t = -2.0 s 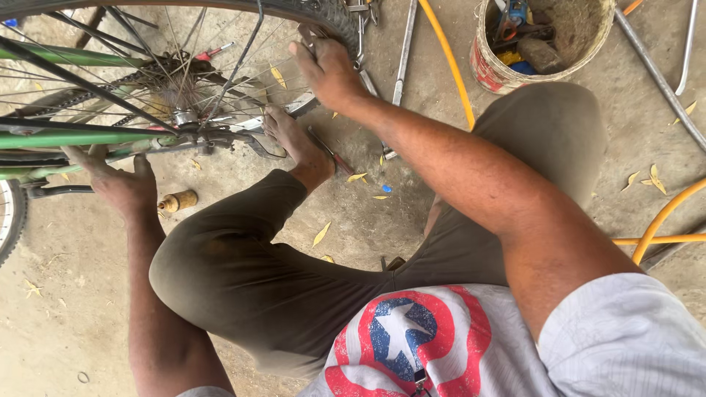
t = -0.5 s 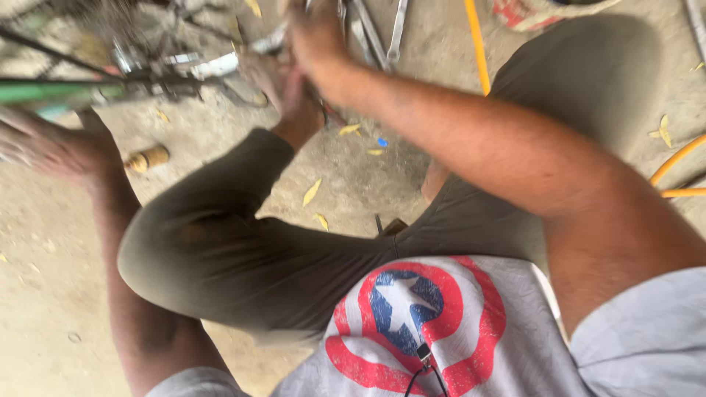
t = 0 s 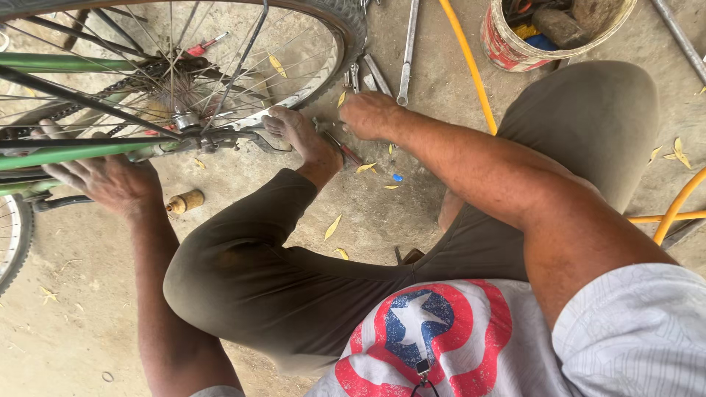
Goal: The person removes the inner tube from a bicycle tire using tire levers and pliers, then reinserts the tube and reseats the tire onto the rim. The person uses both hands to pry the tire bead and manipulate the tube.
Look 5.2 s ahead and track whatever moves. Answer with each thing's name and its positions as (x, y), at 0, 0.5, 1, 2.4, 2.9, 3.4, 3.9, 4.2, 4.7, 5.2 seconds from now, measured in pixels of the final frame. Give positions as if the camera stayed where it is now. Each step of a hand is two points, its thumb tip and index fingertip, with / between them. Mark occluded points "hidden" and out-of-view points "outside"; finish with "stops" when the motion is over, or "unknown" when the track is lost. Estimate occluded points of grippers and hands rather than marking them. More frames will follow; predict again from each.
bicycle rear wheel with black tire: (204, 72) (204, 72) (204, 72) (204, 72) (222, 62) (208, 60) (204, 68) stops
red-handled bent tire lever: (351, 101) (377, 36) (366, 24) (368, 18) (314, 14) (295, 94) (344, 117) (369, 23) (334, 14) (361, 10)
left hand: (119, 136)/(80, 117) (151, 147)/(136, 144) (145, 144)/(146, 141) (137, 145)/(119, 147) unknown
right hand: (342, 129)/(357, 121) (377, 52)/(391, 47) (360, 36)/(390, 23) (373, 30)/(380, 15) (301, 20)/outside (280, 62)/(283, 86) (353, 121)/(350, 120) (364, 37)/(381, 29) (321, 32)/outside (349, 31)/(381, 6)

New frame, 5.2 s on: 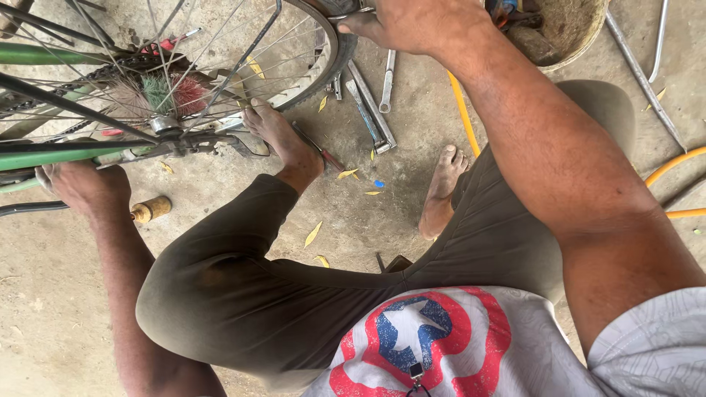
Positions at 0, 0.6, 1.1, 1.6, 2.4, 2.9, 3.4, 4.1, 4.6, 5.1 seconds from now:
red-handled bent tire lever: (359, 13) (309, 63) (340, 80) (374, 19) (323, 138) (372, 41) (352, 55) (359, 102) (367, 42) (342, 54)
left hand: (92, 158)/(99, 150) (96, 142)/(21, 144) (85, 144)/(65, 135) (99, 155)/(103, 155) (92, 149)/(95, 144) (103, 151)/(111, 149) (102, 146)/(113, 147) (101, 141)/(42, 112) (96, 149)/(82, 118) (96, 147)/(91, 128)
right hand: (345, 34)/(377, 11) (299, 83)/(296, 74) (350, 94)/(358, 89) (352, 36)/(398, 29) (346, 130)/(345, 134) (374, 52)/(395, 48) (328, 61)/(349, 79) (379, 102)/(377, 101) (369, 52)/(393, 49) (324, 53)/(335, 84)

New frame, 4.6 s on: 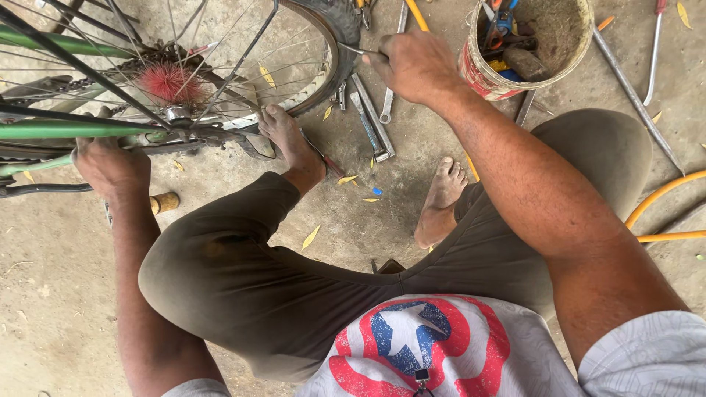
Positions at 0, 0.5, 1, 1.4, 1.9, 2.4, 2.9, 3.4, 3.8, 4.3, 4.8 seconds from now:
bicycle rear wheel with black tire: (193, 66) (193, 66) (193, 66) (193, 66) (193, 66) (193, 66) (181, 64) (186, 71) (177, 73) (185, 68) (184, 70)
red-handled bent tire lever: (364, 53) (342, 64) (345, 139) (350, 77) (355, 36) (347, 20) (314, 108) (288, 94) (260, 91) (372, 88) (372, 56)
left hand: (115, 140)/(105, 112) (114, 138)/(112, 122) (123, 128)/(81, 113) (121, 132)/(115, 128) (140, 140)/(124, 146) (144, 143)/(126, 152) (140, 138)/(125, 134) (171, 169)/(138, 133) (240, 174)/(233, 163) (323, 76)/(318, 66) (357, 59)/(318, 40)
right hand: (365, 62)/(389, 61) (325, 62)/(334, 91) (358, 141)/(356, 141) (347, 91)/(358, 86) (358, 43)/(379, 46) (329, 27)/(352, 30) (314, 30)/(310, 63) (269, 65)/(266, 82) (247, 76)/(243, 102) (383, 96)/(392, 84) (377, 67)/(411, 71)

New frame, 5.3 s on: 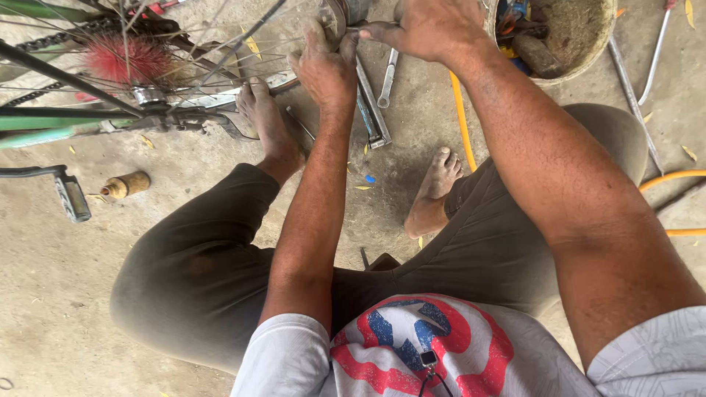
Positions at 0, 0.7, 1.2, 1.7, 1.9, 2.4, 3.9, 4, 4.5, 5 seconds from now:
bicycle rear wheel with black tire: (160, 50) (156, 33) (151, 35) (151, 31) (143, 28) (149, 32) (137, 19) (140, 22) (144, 36) (148, 39)
red-handled bent tire lever: (370, 30) (342, 53) (338, 99) (376, 22) (368, 17) (345, 47) (355, 57) (368, 55) (383, 30) (357, 18)
left hand: (353, 33)/(313, 18) (330, 41)/(311, 2) (295, 32)/(295, 5) outside/(304, 7) outside/(299, 18) outside/(304, 14) (319, 38)/(295, 10) (339, 31)/(302, 9) (359, 27)/(326, 24) (350, 9)/(327, 10)
right hand: (365, 42)/(413, 41) (330, 37)/(330, 66) (319, 73)/(323, 95) (377, 43)/(387, 28) (367, 34)/(395, 31) (330, 24)/(340, 19) (358, 84)/(370, 77) (371, 74)/(388, 62) (392, 42)/(408, 31) (364, 31)/(392, 16)

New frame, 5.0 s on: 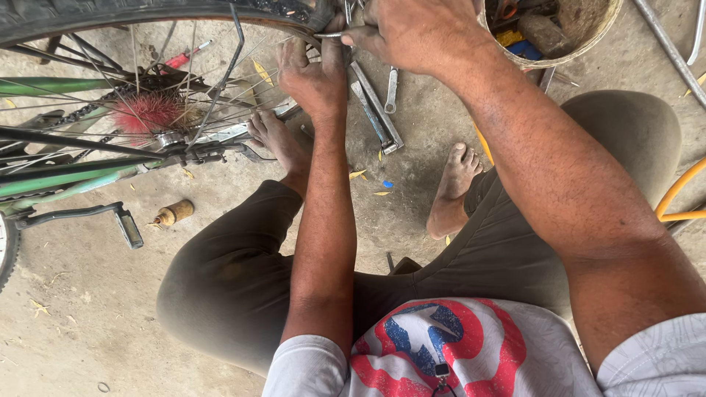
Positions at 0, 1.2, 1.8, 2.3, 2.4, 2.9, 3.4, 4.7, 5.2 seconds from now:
bicycle rear wheel with black tire: (171, 88) (166, 84) (169, 89) (168, 90) (167, 93) (171, 92) (167, 84) (177, 95) (190, 99)
red-handled bent tire lever: (342, 35) (297, 59) (348, 36) (348, 33) (348, 30) (326, 142) hidden (342, 24) (367, 97)
left hand: (336, 28)/(317, 33) (282, 73)/(291, 44) (312, 36)/(296, 44) (331, 18)/(306, 47) (329, 21)/(306, 42) (328, 32)/(303, 33) (303, 55)/(281, 31) (346, 33)/(324, 28) (305, 36)/(307, 34)
right hand: (350, 47)/(376, 27) (284, 60)/(290, 72) (357, 52)/(373, 40) (345, 48)/(366, 37) (343, 45)/(363, 32) (303, 69)/(299, 75) (301, 98)/(297, 95) (346, 26)/(366, 26) (368, 110)/(382, 96)

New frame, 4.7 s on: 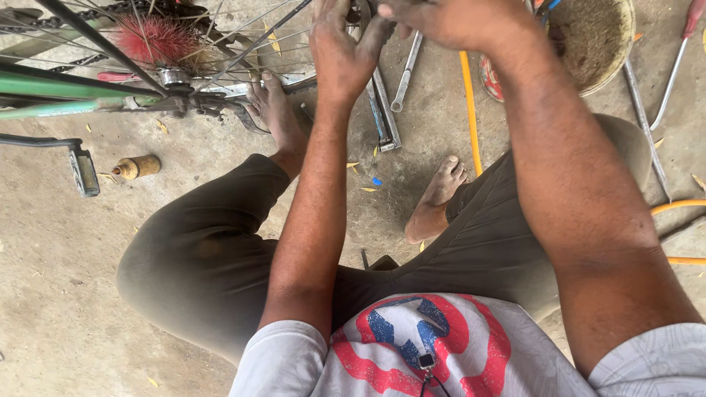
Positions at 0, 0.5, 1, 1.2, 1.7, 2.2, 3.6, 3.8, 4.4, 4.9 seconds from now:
bicycle rear wheel with black tire: (188, 33) (197, 42) (264, 25) (284, 19) outside outside (201, 27) (199, 19) (199, 26) (202, 19)
red-handled bent tire lever: (381, 9) (384, 91) (395, 80) (396, 71) hidden hidden (377, 112) stops
yellow-handled pliers: hidden hidden hidden hidden hidden hidden hidden (411, 18) (449, 124) (383, 122)
left hand: (383, 19)/(360, 9) (337, 10)/(337, 10) unknown
right hand: (388, 11)/(404, 18) (383, 101)/(398, 92) (399, 92)/(410, 83) (393, 86)/(403, 72) (387, 101)/(397, 98) (377, 86)/(388, 82) outside outside (420, 48)/(430, 47) (369, 123)/(369, 122)

